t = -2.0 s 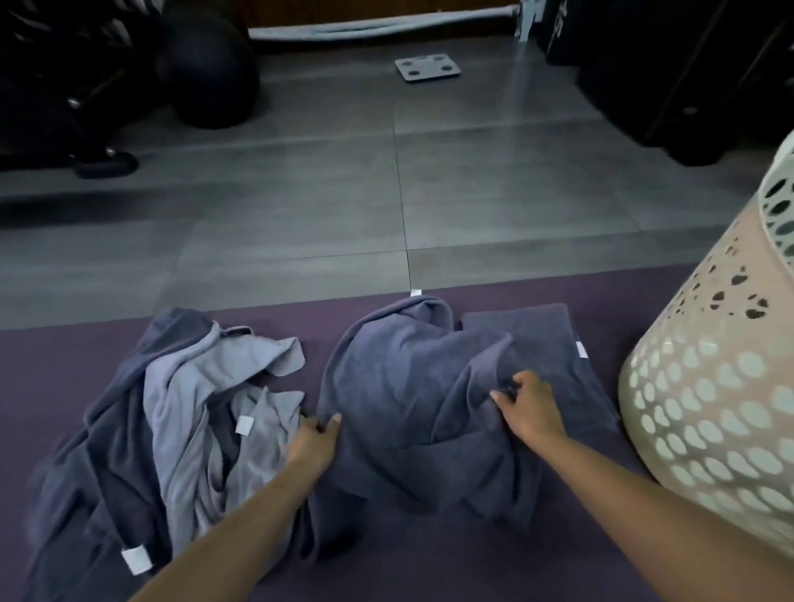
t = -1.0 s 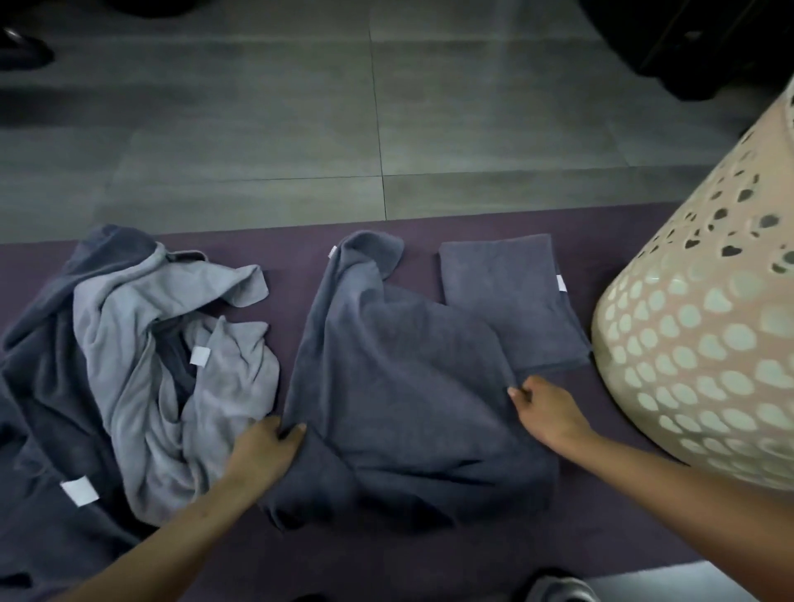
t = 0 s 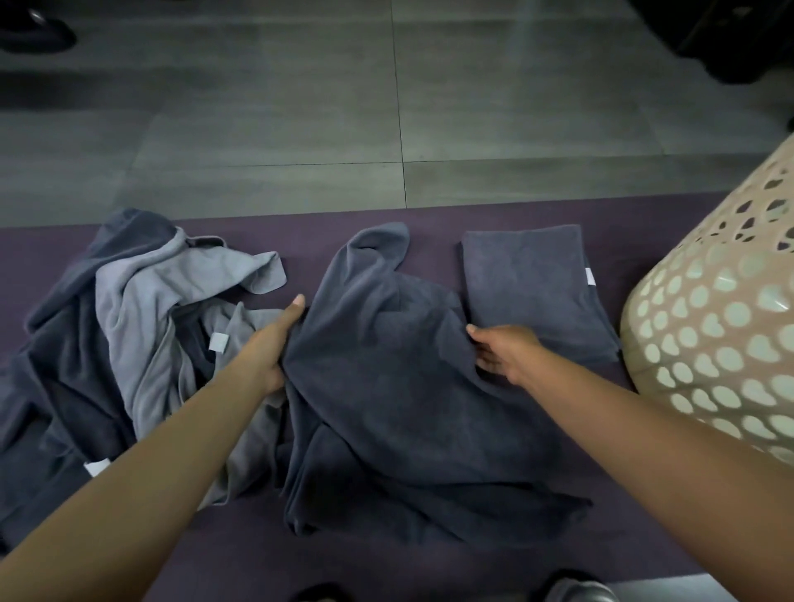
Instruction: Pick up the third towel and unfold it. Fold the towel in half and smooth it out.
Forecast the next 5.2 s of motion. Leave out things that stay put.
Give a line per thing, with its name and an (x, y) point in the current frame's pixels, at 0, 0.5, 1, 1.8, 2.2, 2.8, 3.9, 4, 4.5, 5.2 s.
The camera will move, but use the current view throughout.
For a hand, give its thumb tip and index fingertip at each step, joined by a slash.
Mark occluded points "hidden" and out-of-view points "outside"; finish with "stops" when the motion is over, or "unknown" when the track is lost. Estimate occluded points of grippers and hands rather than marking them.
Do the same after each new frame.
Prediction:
dark gray towel with logo: (409, 403) (412, 388) (414, 419) (401, 428) (396, 420) (402, 373) (401, 382) (401, 382) (394, 383) (394, 375)
left hand: (311, 298)/(325, 320) (278, 267)/(307, 281) (298, 386)/(288, 398) (327, 310)/(304, 312) (329, 302)/(322, 318) (273, 252)/(270, 266) (352, 368)/(352, 368) (363, 418)/(352, 427) (352, 475)/(343, 439) (355, 414)/(369, 393)
right hand: (461, 330)/(467, 334) (463, 274)/(460, 241) (518, 357)/(488, 321) (429, 317)/(448, 294) (421, 291)/(426, 303) (542, 216)/(539, 228) (470, 359)/(468, 340) (473, 393)/(475, 351) (490, 485)/(505, 457) (454, 405)/(457, 408)

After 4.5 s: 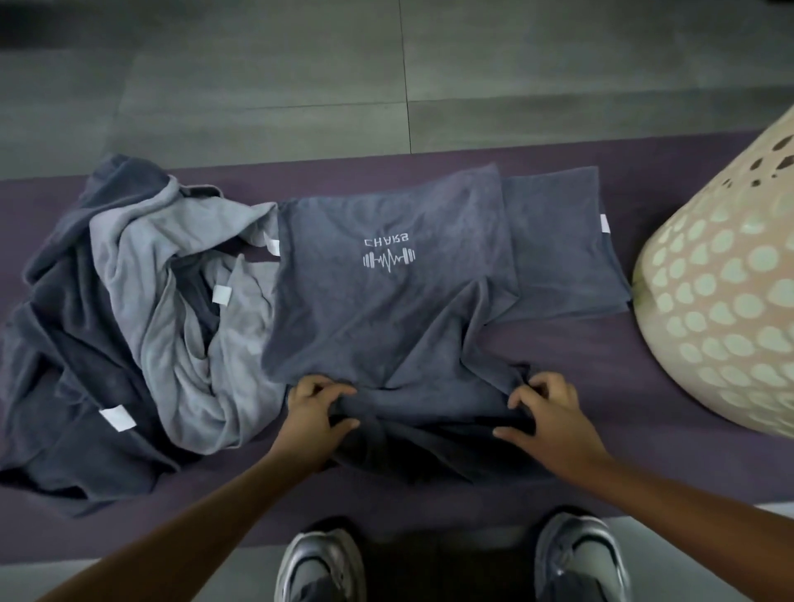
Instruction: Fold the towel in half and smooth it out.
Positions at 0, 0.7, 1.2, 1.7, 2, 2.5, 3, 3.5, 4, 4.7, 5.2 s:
dark gray towel with logo: (399, 335) (399, 325) (397, 322) (394, 308) (392, 292) (393, 304) (396, 287) (407, 292) (396, 261) (372, 61) (379, 23)
left hand: (359, 422)/(350, 388) (360, 363)/(374, 343) (353, 341)/(326, 375) (284, 298)/(264, 295) (250, 244)/(258, 251) (259, 263)/(265, 275) (271, 189)/(276, 197) (300, 205)/(291, 219) (262, 146)/(261, 157) outside outside
right hand: (493, 431)/(509, 405) (460, 355)/(463, 357) (495, 263)/(501, 273) (488, 282)/(492, 266) (500, 220)/(492, 194) (486, 232)/(497, 234) (492, 169)/(499, 183) (477, 165)/(476, 173) (506, 132)/(508, 139) outside outside

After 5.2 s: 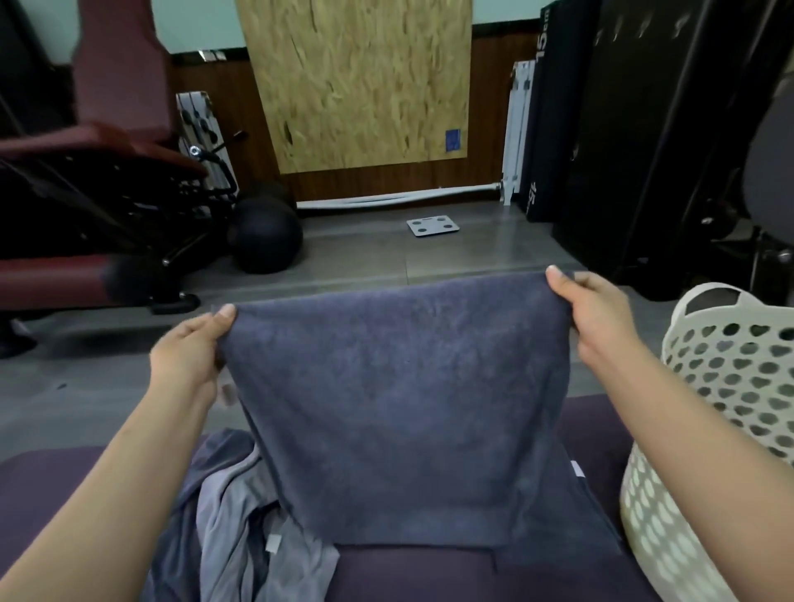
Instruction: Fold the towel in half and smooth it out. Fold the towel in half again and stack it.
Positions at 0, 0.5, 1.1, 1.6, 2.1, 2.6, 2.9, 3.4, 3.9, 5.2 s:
dark gray towel with logo: (399, 410) (391, 349) (411, 536) (416, 543) (405, 531) (410, 536) (412, 534) outside outside outside
left hand: (228, 303)/(230, 312) (243, 278)/(252, 283) (271, 542)/(279, 555) (293, 530)/(299, 538) (323, 490)/(326, 493) (339, 477)/(329, 495) (368, 516)/(344, 498) (342, 552)/(341, 540) (365, 548)/(371, 568) (321, 540)/(324, 529)
right hand: (545, 269)/(553, 285) (528, 251)/(529, 260) (526, 497)/(539, 508) (507, 498)/(506, 493) (472, 474)/(470, 465) (463, 465)/(471, 473) (451, 477)/(466, 478) (505, 525)/(508, 523) (511, 556)/(514, 547) (557, 509)/(562, 526)

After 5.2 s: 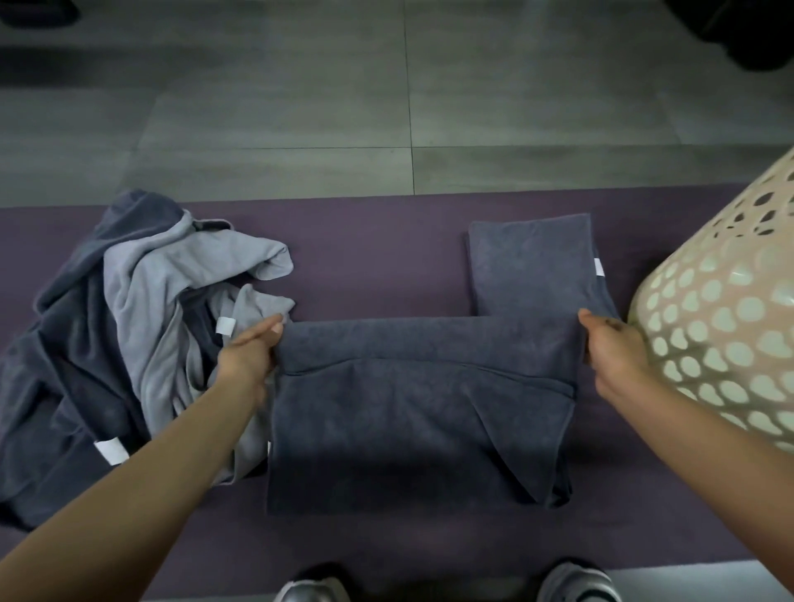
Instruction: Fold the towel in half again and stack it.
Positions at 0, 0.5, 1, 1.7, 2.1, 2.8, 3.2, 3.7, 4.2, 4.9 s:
dark gray towel with logo: (422, 412) (416, 405) (417, 406) (422, 402) (424, 384) (421, 380) (337, 396) (397, 395) (407, 402) (407, 402)
left hand: (282, 325)/(286, 314) (298, 308)/(297, 316) (315, 327)/(312, 326) (330, 361)/(318, 362) (332, 311)/(315, 303) (322, 350)/(316, 355) (244, 327)/(252, 322) (447, 378)/(419, 329) (393, 437)/(383, 387) (382, 474)/(383, 413)
right hand: (575, 308)/(578, 325) (563, 309)/(559, 317) (548, 322)/(556, 311) (526, 343)/(534, 342) (514, 300)/(520, 286) (529, 377)/(550, 371) (458, 388)/(478, 372) (471, 353)/(445, 375) (463, 425)/(472, 410) (446, 462)/(445, 408)

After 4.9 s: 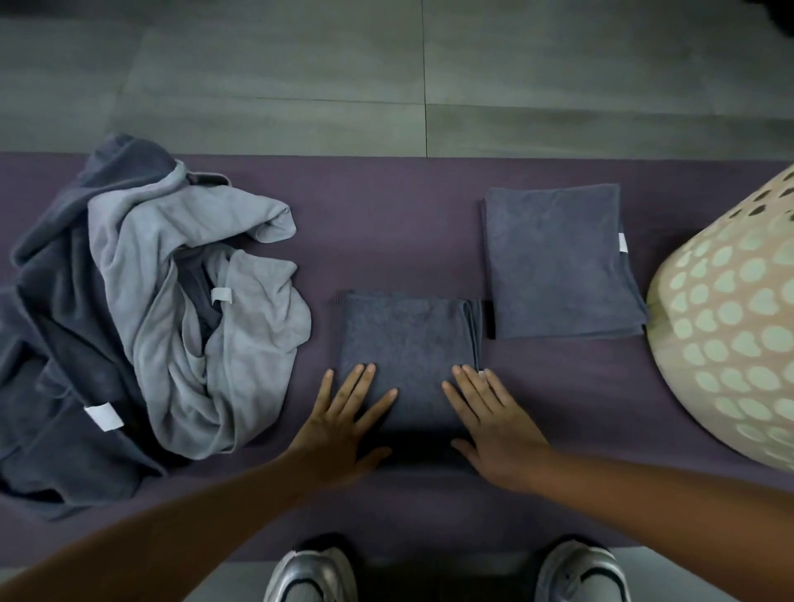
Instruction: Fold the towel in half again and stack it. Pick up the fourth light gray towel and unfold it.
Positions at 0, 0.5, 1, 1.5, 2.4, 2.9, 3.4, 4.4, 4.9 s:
dark gray towel with logo: (412, 376) (412, 381) (412, 381) (428, 335) (582, 242) (590, 242) (593, 241) (626, 252) (626, 252)
light gray towel: (198, 308) (198, 308) (198, 308) (198, 308) (198, 308) (198, 308) (198, 308) (198, 308) (265, 296)
left hand: (386, 448)/(388, 386) (394, 375)/(390, 310) (362, 376)/(349, 373) (366, 318)/(346, 329) (524, 260)/(498, 248) (522, 266)/(494, 220) (553, 310)/(545, 259) (205, 318)/(175, 275) (329, 325)/(322, 313)
right hand: (452, 438)/(452, 383) (425, 352)/(456, 292) (445, 382)/(472, 371) (456, 332)/(471, 316) (620, 251)/(643, 233) (613, 271)/(665, 228) (577, 282)/(591, 247) (344, 341)/(338, 317) (333, 290)/(321, 300)

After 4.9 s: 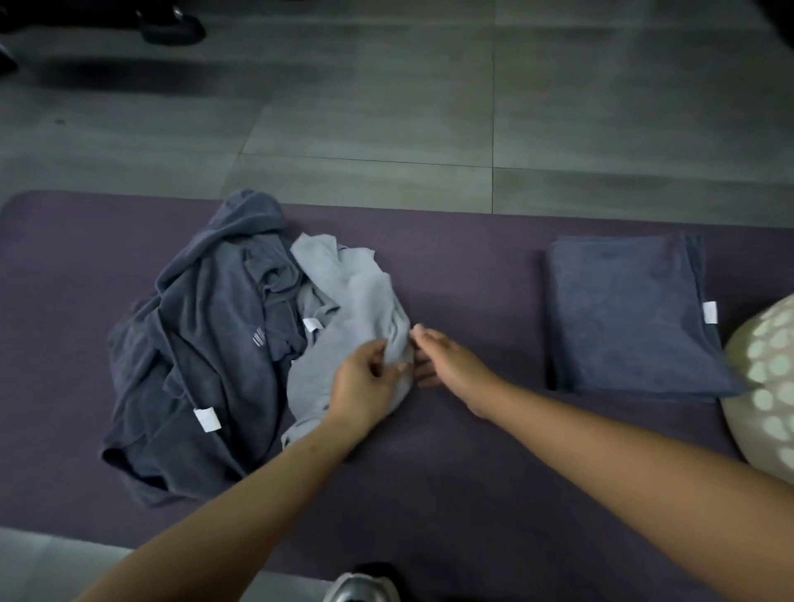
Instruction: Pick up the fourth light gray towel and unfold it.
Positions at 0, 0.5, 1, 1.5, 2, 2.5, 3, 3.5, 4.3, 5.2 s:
light gray towel: (350, 329) (420, 361) (481, 354) (498, 322) (503, 305) (485, 311) (481, 313) (467, 313) (451, 324) (439, 324)
left hand: (404, 360)/(397, 349) (507, 373)/(490, 349) (503, 301)/(508, 313) (449, 264)/(456, 281) (483, 232)/(478, 230) (419, 354)/(402, 332) (408, 325)/(397, 331) (380, 283)/(397, 301) (401, 374)/(393, 378) (342, 354)/(350, 360)
right hand: (412, 329)/(398, 337) (513, 346)/(490, 337) (587, 297)/(569, 288) (656, 257)/(627, 237) (629, 256)/(638, 226) (513, 362)/(517, 364) (492, 362)/(497, 373) (576, 304)/(577, 308) (496, 369)/(528, 356) (541, 338)/(544, 342)

